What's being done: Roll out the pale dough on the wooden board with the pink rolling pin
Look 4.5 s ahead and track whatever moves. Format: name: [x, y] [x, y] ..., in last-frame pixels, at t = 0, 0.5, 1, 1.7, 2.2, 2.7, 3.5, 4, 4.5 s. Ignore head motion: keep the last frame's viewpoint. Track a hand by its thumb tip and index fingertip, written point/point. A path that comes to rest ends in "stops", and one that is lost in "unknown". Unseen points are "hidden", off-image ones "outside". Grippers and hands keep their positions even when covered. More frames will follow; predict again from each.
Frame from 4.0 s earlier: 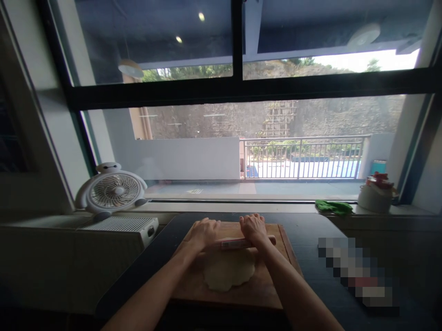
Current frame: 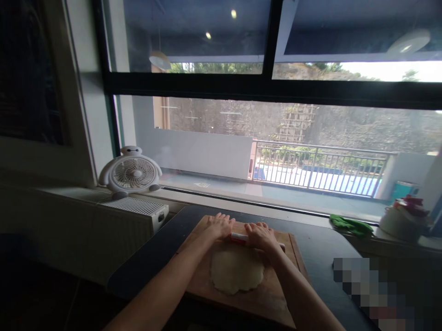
pink rolling pin: [244, 239] [243, 263] [242, 243] [228, 242] [232, 258] [234, 237] [234, 237] [227, 261] [235, 242]
left hand: [233, 226]/[234, 223] [220, 272]/[226, 251] [227, 231]/[227, 229] [213, 236]/[213, 239] [220, 249]/[222, 244] unknown
right hand: [247, 236]/[247, 231] [250, 271]/[251, 251] [249, 233]/[251, 231] [224, 226]/[229, 226] [240, 270]/[239, 253] [245, 231]/[249, 225] [247, 232]/[248, 228] [252, 268]/[255, 248] [250, 237]/[252, 242]

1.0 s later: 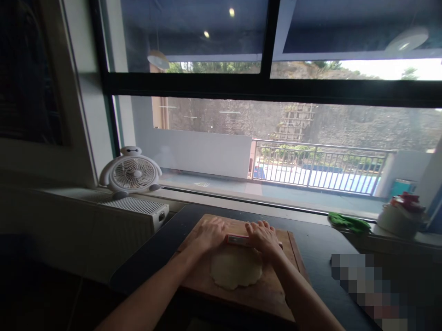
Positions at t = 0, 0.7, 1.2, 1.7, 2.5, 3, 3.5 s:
pink rolling pin: [242, 241] [228, 239] [232, 255] [233, 235] [234, 235] [227, 258] [235, 239]
left hand: [227, 229]/[226, 227] [213, 234]/[213, 237] [220, 246]/[222, 242] unknown
right hand: [249, 230]/[250, 229] [224, 224]/[229, 224] [239, 266]/[239, 250] [244, 228]/[248, 223] [246, 229]/[247, 226] [252, 264]/[254, 245] [250, 235]/[251, 239]

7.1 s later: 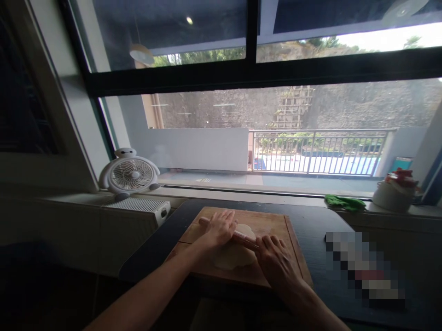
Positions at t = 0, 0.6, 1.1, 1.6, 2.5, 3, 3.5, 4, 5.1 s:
pink rolling pin: [235, 235] [268, 223] stops
pale dough: [233, 246] [234, 246] hidden hidden [235, 247] [235, 245] [235, 245] [235, 245] [236, 236]
left hand: [236, 223]/[236, 216] [229, 220]/[227, 226] unknown
right hand: [263, 251]/[256, 244] [281, 236]/[281, 236] stops

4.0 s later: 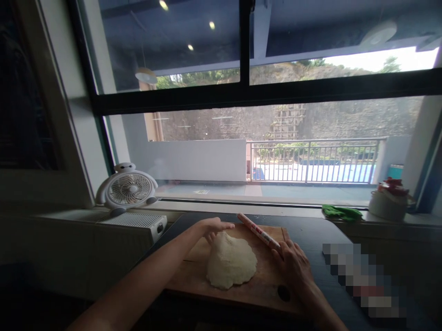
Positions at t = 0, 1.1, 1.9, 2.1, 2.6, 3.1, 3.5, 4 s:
pink rolling pin: [263, 235] [263, 235] [250, 246] [236, 258] [237, 267] [237, 255] [220, 266] [233, 254]
pale dough: [231, 261] [233, 251] [232, 256] stops
left hand: [236, 227]/[225, 234] [219, 245]/[219, 246] [210, 249]/[209, 236] [222, 231]/[223, 220] [223, 247]/[226, 238] [230, 229]/[231, 227] [208, 243]/[209, 234] [234, 224]/[233, 224]
right hand: [277, 250]/[279, 252] [277, 250]/[278, 251] [270, 264]/[272, 267] [260, 277]/[260, 274] [262, 279]/[258, 270] [252, 265]/[252, 270] [232, 297]/[228, 274] [242, 267]/[241, 264]

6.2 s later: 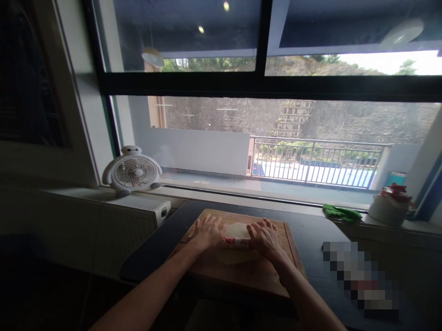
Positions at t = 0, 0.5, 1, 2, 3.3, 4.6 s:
pink rolling pin: [229, 241] [229, 246] [228, 235] [228, 235] [226, 250] [237, 234]
left hand: [225, 226]/[220, 219] [224, 233]/[222, 223] [229, 212]/[224, 213] [231, 213]/[226, 212] [248, 245]/[245, 234] [241, 209]/[236, 213]
right hand: [250, 230]/[251, 229] [252, 242]/[251, 237] [246, 219]/[248, 220] [247, 216]/[249, 219] [260, 236]/[260, 232] [252, 245]/[251, 240]

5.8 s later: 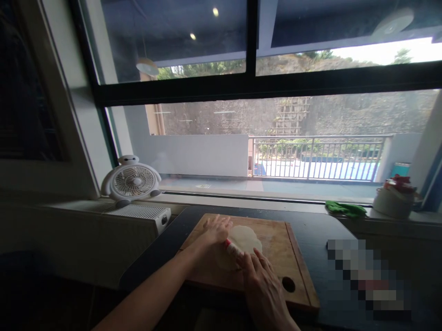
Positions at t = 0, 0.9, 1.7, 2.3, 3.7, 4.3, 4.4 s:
pink rolling pin: [231, 246] [239, 240] [233, 239] [234, 236] [233, 239] [233, 235] [232, 234]
left hand: [232, 224]/[231, 219] [244, 219]/[241, 216] [237, 225]/[235, 219] [238, 225]/[236, 218] [236, 229]/[235, 227] [238, 220]/[236, 220] [238, 220]/[236, 220]
right hand: [252, 271]/[242, 254] [261, 258]/[259, 245] unknown

